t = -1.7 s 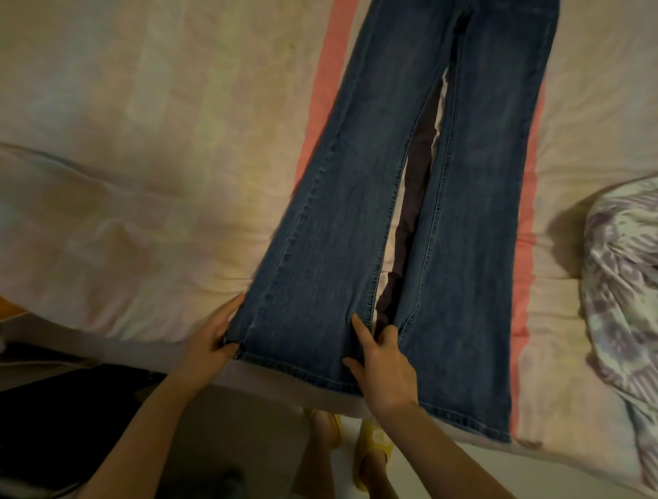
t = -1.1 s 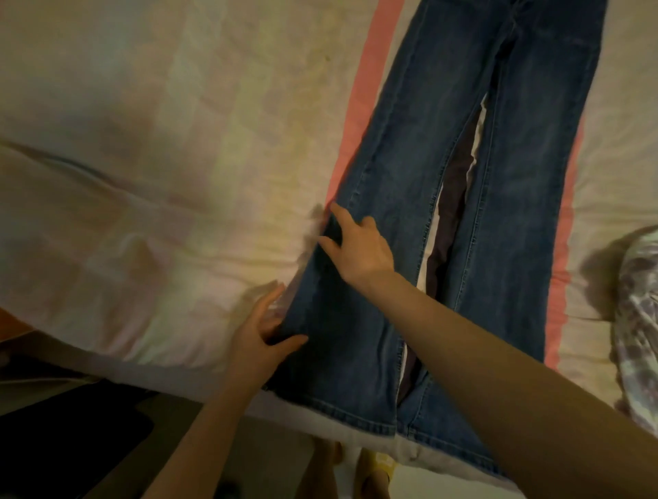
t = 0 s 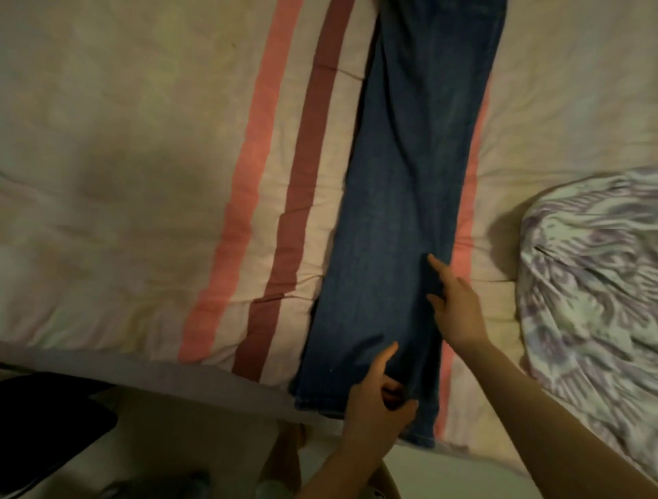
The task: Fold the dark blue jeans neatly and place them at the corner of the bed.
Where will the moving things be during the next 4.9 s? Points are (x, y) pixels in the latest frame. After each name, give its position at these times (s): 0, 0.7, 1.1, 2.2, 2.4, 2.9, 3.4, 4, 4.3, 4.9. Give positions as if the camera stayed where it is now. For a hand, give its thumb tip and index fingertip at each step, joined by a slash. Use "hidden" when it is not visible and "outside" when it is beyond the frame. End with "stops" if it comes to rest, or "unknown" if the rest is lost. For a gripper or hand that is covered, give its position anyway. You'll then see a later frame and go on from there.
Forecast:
dark blue jeans: (406, 185) (424, 187) (431, 164) (426, 94) (429, 77) (435, 95) (434, 85) (429, 122) (437, 121) (436, 169)
left hand: (420, 397)/(398, 337) (462, 395)/(422, 336) (413, 213)/(395, 174) outside outside outside (476, 8)/outside (434, 70)/(429, 27) (417, 133)/(397, 87) (376, 317)/(358, 262)
right hand: (434, 297)/(432, 254) (433, 322)/(444, 275) (455, 194)/(469, 150) (448, 15)/outside (484, 19)/outside (490, 56)/(497, 31) (479, 54)/(491, 34) (477, 61)/(497, 36) (447, 156)/(474, 125) (421, 340)/(441, 288)

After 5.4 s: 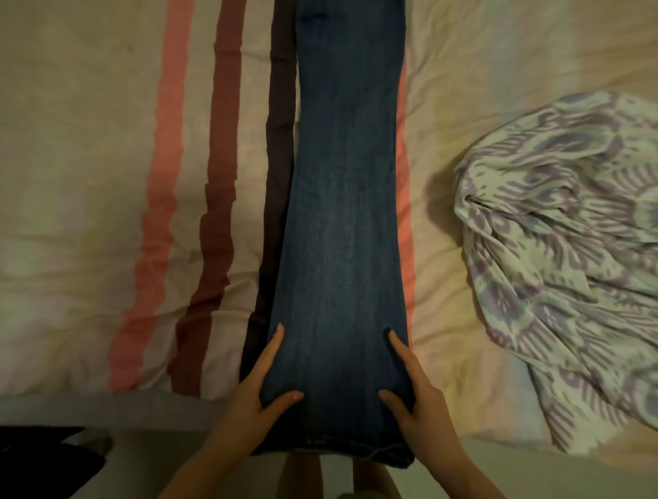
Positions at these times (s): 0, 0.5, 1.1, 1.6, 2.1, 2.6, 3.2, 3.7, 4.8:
dark blue jeans: (344, 175) (346, 239) (354, 189) (355, 116) (347, 98) (346, 102) (345, 122) (336, 111) (334, 242)
left hand: (307, 387)/(283, 323) outside/(289, 416) (309, 320)/(304, 269) (297, 164)/(296, 148) (301, 175)/(299, 113) (308, 143)/(305, 96) (301, 134)/(274, 104) (308, 233)/(277, 170) (316, 432)/(285, 345)
right hand: (380, 388)/(391, 333) (395, 494)/(404, 414) (413, 323)/(414, 273) (413, 186)/(419, 138) (393, 114)/(391, 111) (369, 139)/(393, 93) (386, 129)/(404, 129) (373, 204)/(401, 165) (380, 413)/(420, 341)

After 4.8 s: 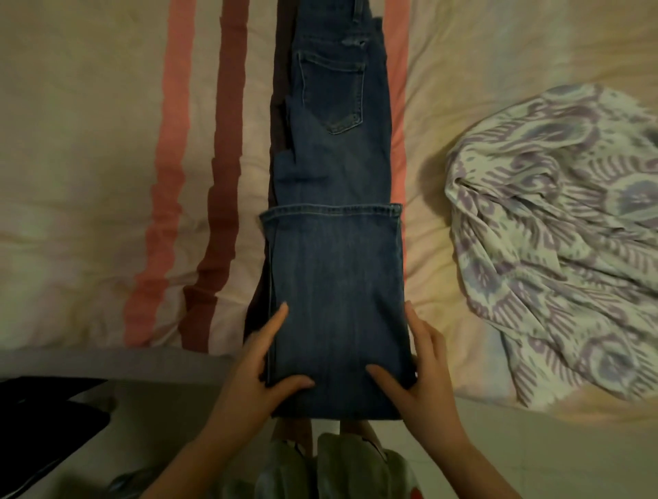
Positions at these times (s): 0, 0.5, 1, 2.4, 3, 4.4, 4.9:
dark blue jeans: (334, 216) (335, 208) (339, 104) (335, 108) (329, 89) (325, 172) (307, 157)
left hand: (313, 379)/(288, 305) (315, 394)/(308, 311) (301, 130)/(282, 71) (322, 60)/(313, 20) (306, 134)/(289, 85) (309, 53)/(289, 32) (286, 114)/(285, 74)
right hand: (368, 366)/(406, 304) (364, 395)/(371, 303) (389, 124)/(391, 91) (324, 90)/(350, 26) (350, 133)/(373, 87) (362, 55)/(373, 49) (351, 98)/(361, 74)

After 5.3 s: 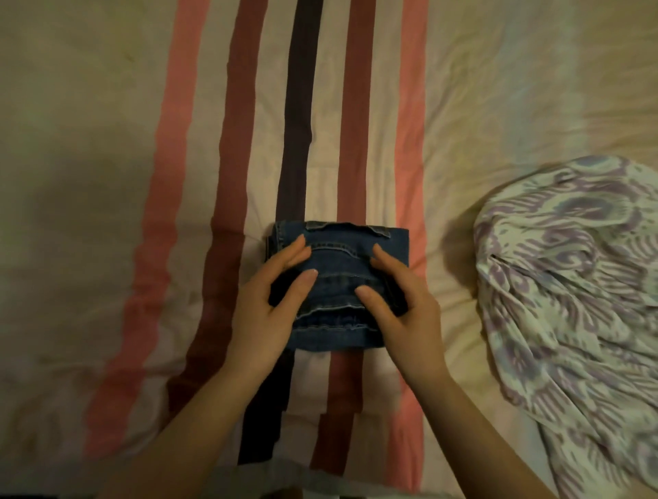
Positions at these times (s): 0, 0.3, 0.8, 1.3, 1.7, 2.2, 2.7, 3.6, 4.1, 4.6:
dark blue jeans: (337, 285) (339, 293) (338, 292) (333, 281) (332, 336) hidden hidden hidden hidden hidden
left hand: (315, 272)/(310, 239) (321, 268)/(307, 231) (330, 300)/(301, 248) (327, 300)/(302, 242) (316, 348)/(303, 267) unknown
right hand: (360, 289)/(372, 249) (364, 281)/(368, 253) (335, 301)/(366, 249) (340, 292)/(364, 243) (349, 343)/(379, 280) unknown

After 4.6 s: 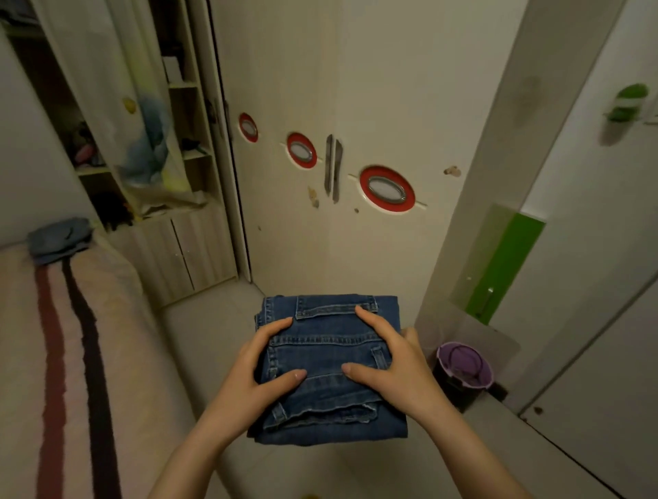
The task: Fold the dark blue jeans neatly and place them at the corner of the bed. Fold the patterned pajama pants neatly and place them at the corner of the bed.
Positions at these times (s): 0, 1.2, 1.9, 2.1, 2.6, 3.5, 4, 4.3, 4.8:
dark blue jeans: (329, 365) (151, 197) (65, 191) (46, 190) (33, 207) (62, 236) stops
left hand: (306, 373)/(294, 320) (144, 196)/(120, 190) (53, 185)/(36, 182) (34, 184)/(20, 182) (18, 202)/(8, 203) (49, 238)/(40, 233) (20, 218)/(7, 217) outside outside
right hand: (342, 359)/(355, 298) (156, 194)/(147, 172) (72, 190)/(63, 176) (54, 187)/(48, 175) (38, 203)/(35, 193) (61, 232)/(66, 224) (36, 217)/(38, 210) outside outside

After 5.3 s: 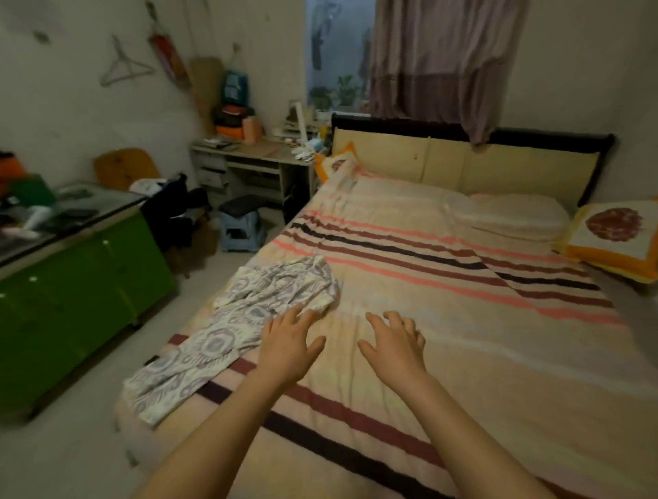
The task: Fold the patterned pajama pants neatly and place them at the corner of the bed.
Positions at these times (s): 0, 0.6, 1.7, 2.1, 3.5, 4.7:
purple and white patterned pajama pants: (242, 319) (242, 319) (242, 319) (242, 319) (242, 319) (270, 311)
left hand: (326, 331)/(319, 305) (169, 361)/(164, 331) (13, 288)/(22, 268) (90, 249)/(102, 236) (227, 229)/(246, 237) (276, 279)/(293, 279)
right hand: (359, 335)/(367, 308) (214, 352)/(224, 320) (55, 280)/(77, 266) (122, 252)/(143, 244) (233, 266)/(248, 272) (284, 291)/(289, 288)

